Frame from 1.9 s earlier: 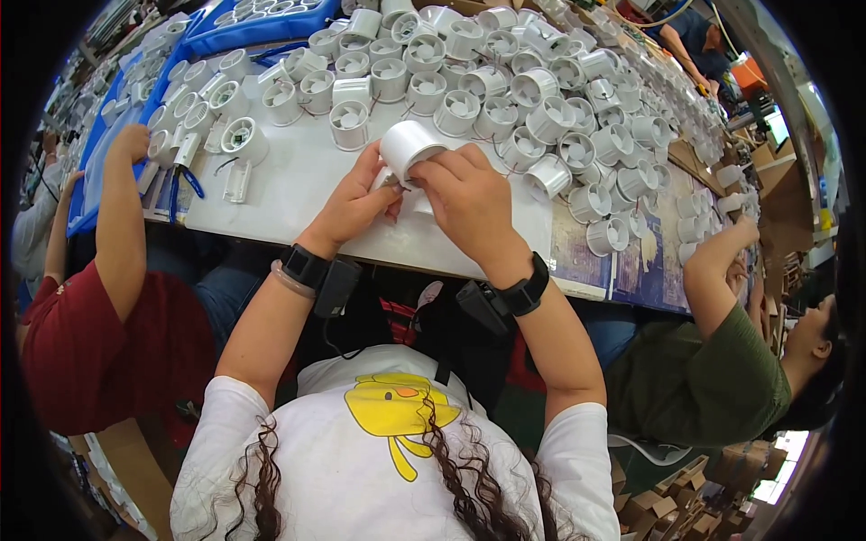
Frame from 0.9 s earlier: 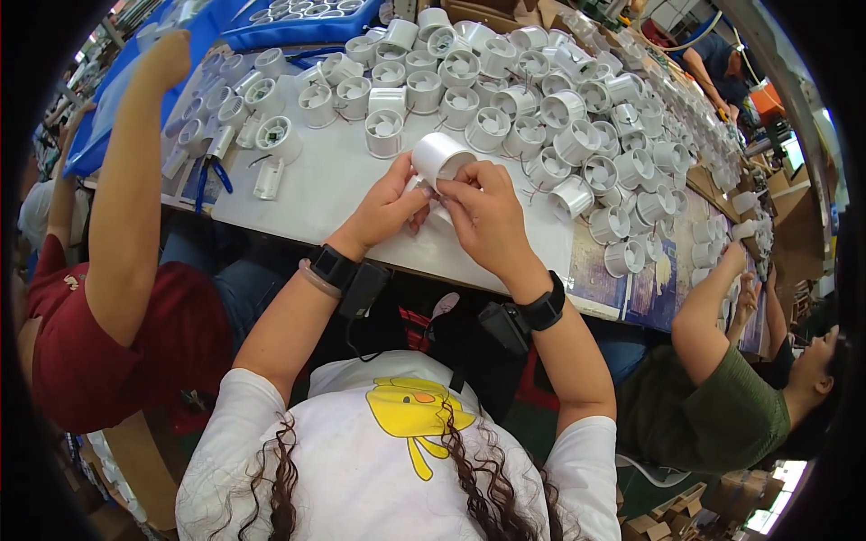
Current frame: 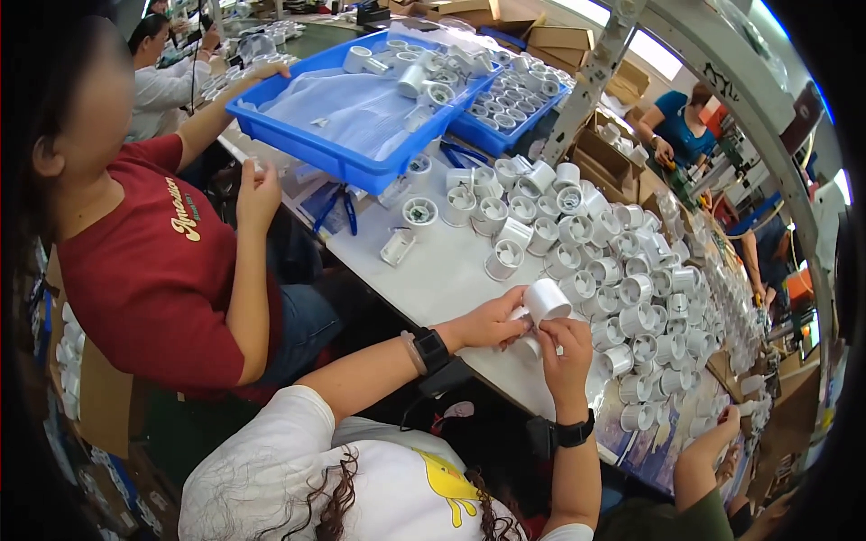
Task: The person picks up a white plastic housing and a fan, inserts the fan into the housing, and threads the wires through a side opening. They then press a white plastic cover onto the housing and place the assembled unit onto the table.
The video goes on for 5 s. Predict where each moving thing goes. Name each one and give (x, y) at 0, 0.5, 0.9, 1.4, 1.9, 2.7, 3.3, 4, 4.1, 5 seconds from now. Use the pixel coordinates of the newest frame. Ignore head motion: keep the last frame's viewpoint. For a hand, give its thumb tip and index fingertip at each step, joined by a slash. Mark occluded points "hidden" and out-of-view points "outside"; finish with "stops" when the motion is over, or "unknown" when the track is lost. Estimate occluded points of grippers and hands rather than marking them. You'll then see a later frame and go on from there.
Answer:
white plastic housing with handle: (545, 300) (534, 283) (544, 280) (547, 317) (543, 337) (553, 329) (548, 327) (541, 338) (541, 340) (554, 353)
white fan insert with wires: (532, 346) (540, 328) (557, 327) (580, 332) (575, 332) (570, 322) (563, 322) (553, 331) (552, 333) hidden
left hand: (528, 324)/(537, 294) (525, 309)/(534, 280) (530, 308)/(537, 274) (538, 328)/(542, 316) (536, 334)/(535, 337) (533, 331)/(532, 324) (528, 338)/(530, 333) (518, 355)/(519, 348) (519, 356)/(521, 349) (568, 296)/(583, 321)
right hand: (542, 333)/(544, 326) (569, 317)/(577, 306) (557, 332)/(562, 309) (573, 349)/(596, 308) (563, 343)/(574, 303) (559, 335)/(570, 294) (555, 339)/(563, 295) (546, 356)/(548, 309) (547, 358)/(549, 313) (578, 335)/(564, 306)

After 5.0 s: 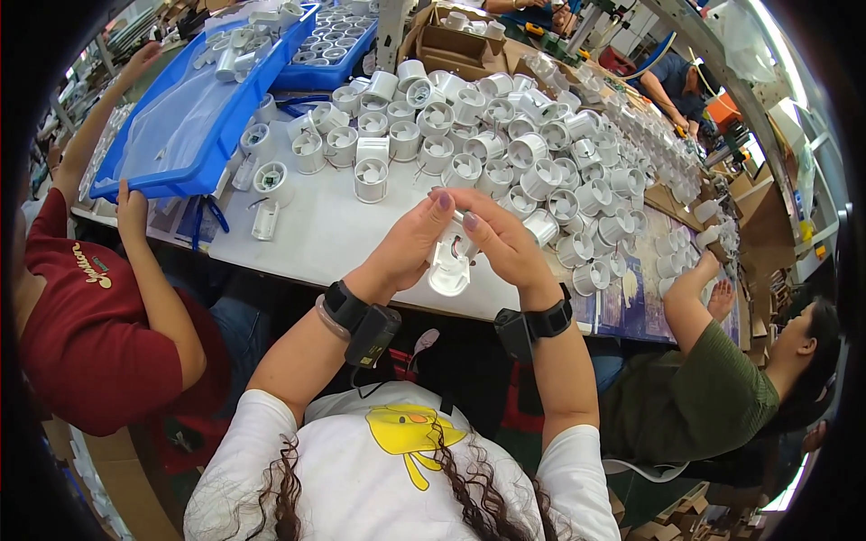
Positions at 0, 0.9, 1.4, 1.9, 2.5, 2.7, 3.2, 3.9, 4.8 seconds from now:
white plastic housing with handle: (452, 250) (441, 228) (437, 222) (443, 228) (439, 246) (438, 249) stops
left hand: (435, 186)/(474, 205) (441, 188)/(445, 180) (436, 188)/(432, 181) (429, 189)/(443, 194) (450, 280)/(459, 214) (447, 279)/(457, 221) (444, 280)/(451, 223) (448, 273)/(453, 217) (449, 275)/(455, 236)
right hand: (466, 222)/(441, 198) (472, 235)/(460, 204) (454, 239)/(460, 227) (463, 221)/(465, 226) (465, 229)/(468, 238) (467, 224)/(469, 234) (466, 228)/(471, 233) (454, 236)/(464, 234) (467, 217)/(471, 213)

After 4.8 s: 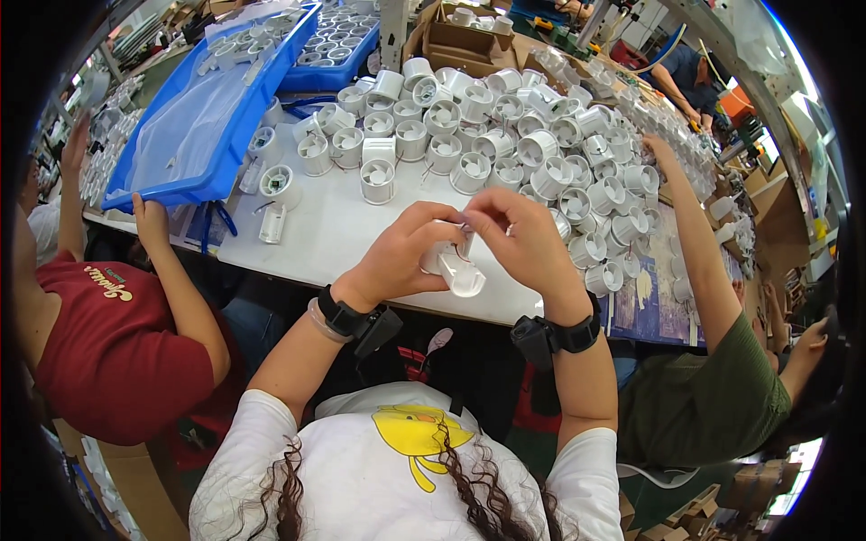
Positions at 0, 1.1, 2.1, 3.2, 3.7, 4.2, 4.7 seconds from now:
white plastic housing with handle: (449, 256) (446, 255) (438, 266) (433, 262) (468, 260) stops
left hand: (456, 278)/(461, 238) (454, 280)/(457, 225) (448, 271)/(459, 233) (446, 291)/(429, 181) (492, 291)/(473, 186) (477, 271)/(468, 205) (482, 276)/(461, 188)
right hand: (473, 219)/(477, 215) (473, 241)/(475, 239) (464, 243)/(463, 234) (450, 253)/(438, 235) (479, 232)/(474, 227) (474, 224)/(468, 214) (476, 238)/(470, 231)

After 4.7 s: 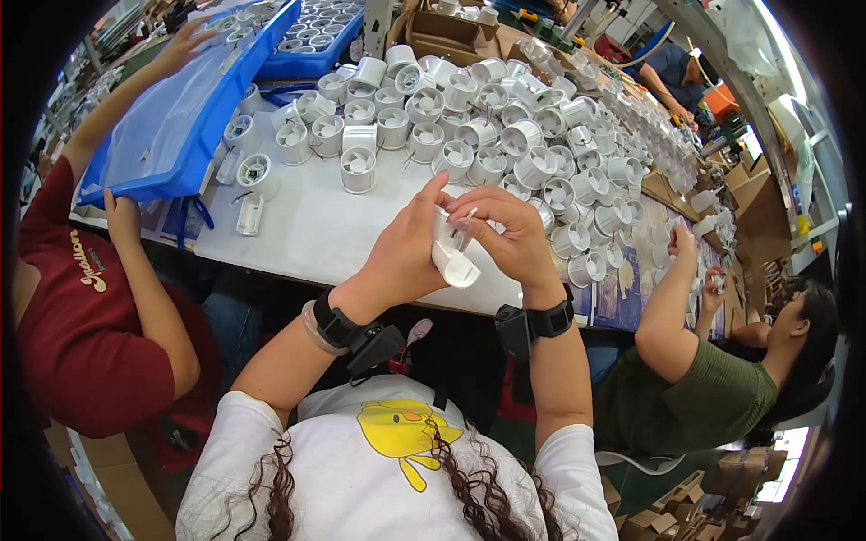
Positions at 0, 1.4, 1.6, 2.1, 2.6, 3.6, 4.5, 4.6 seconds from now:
white plastic housing with handle: (451, 243) (447, 248) (447, 248) (456, 239) (463, 246) (395, 191) (411, 192) (415, 192)
left hand: (465, 266)/(446, 176) (463, 275)/(447, 217) (462, 271)/(446, 217) (473, 267)/(447, 181) (480, 267)/(452, 170) (425, 189)/(418, 161) (378, 168)/(407, 144) (385, 171)/(409, 145)
right hand: (460, 228)/(454, 221) (455, 235)/(452, 227) (454, 235)/(449, 227) (467, 208)/(450, 201) (460, 208)/(442, 212) (426, 174)/(421, 159) (458, 168)/(445, 159) (462, 172)/(448, 165)

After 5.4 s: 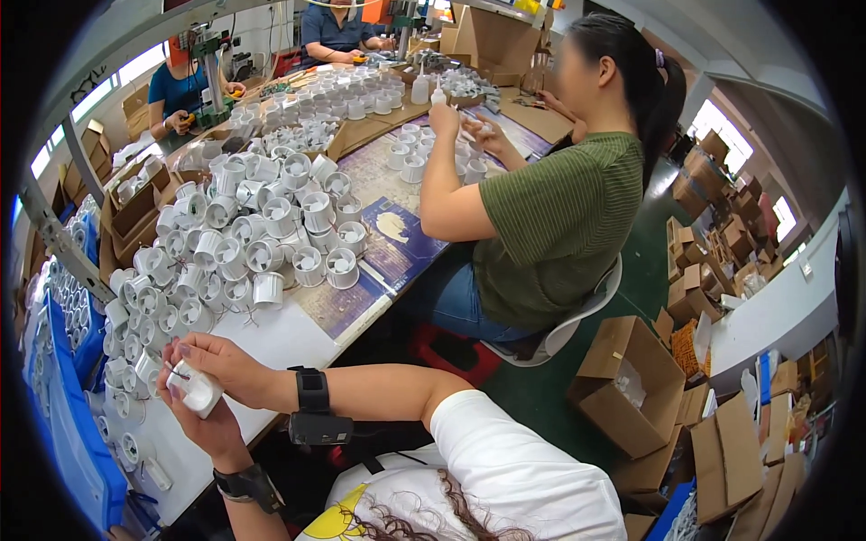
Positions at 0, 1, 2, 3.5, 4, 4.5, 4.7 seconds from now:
white plastic housing with handle: (193, 387) (218, 365) (223, 386) (199, 380) (208, 376) (202, 365) (207, 365)
left hand: (169, 390)/(166, 367) (189, 368)/(192, 345) (190, 369)/(201, 343) (176, 384)/(185, 367) (183, 371)/(184, 354) (225, 363)/(185, 335) (232, 368)/(191, 340)
right hand: (182, 349)/(175, 360) (221, 325)/(206, 329) (213, 371)/(197, 362) (196, 344)/(183, 347) (206, 346)/(194, 340) (208, 329)/(199, 332) (209, 332)/(199, 332)

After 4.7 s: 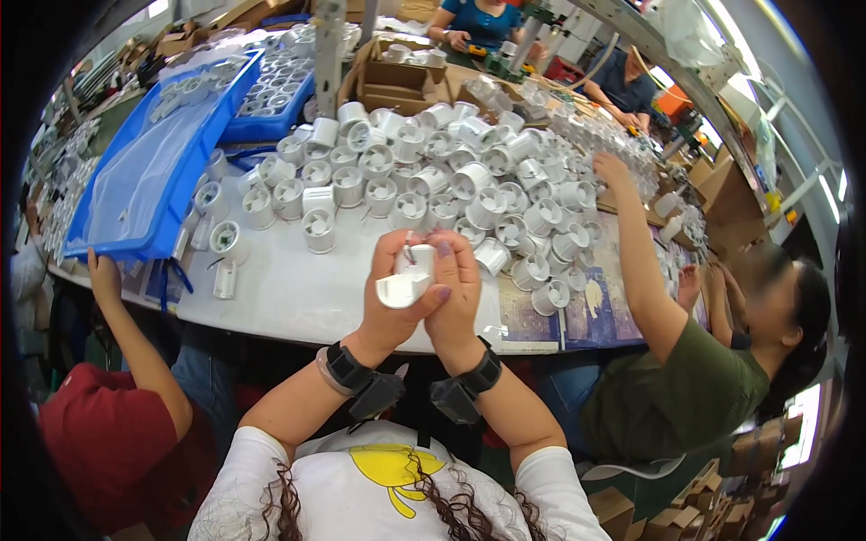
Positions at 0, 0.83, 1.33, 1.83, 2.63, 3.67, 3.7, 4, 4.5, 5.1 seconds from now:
white plastic housing with handle: (413, 270) (398, 263) (416, 248) (397, 240) (392, 258) (382, 267) (381, 267) (373, 267) (373, 272) (422, 247)
left hand: (447, 300)/(416, 237) (380, 257)/(393, 222) (413, 270)/(393, 202) (411, 274)/(377, 196) (381, 247)/(387, 226) (364, 251)/(375, 236) (365, 251)/(376, 236) (363, 254)/(371, 238) (349, 251)/(363, 239) (400, 248)/(401, 218)
right hand: (442, 250)/(430, 240) (384, 301)/(423, 235) (410, 291)/(429, 223) (434, 298)/(467, 209) (399, 252)/(397, 224) (395, 252)/(387, 239) (395, 252)/(387, 239) (388, 254)/(381, 242) (381, 257)/(379, 242) (445, 235)/(435, 225)

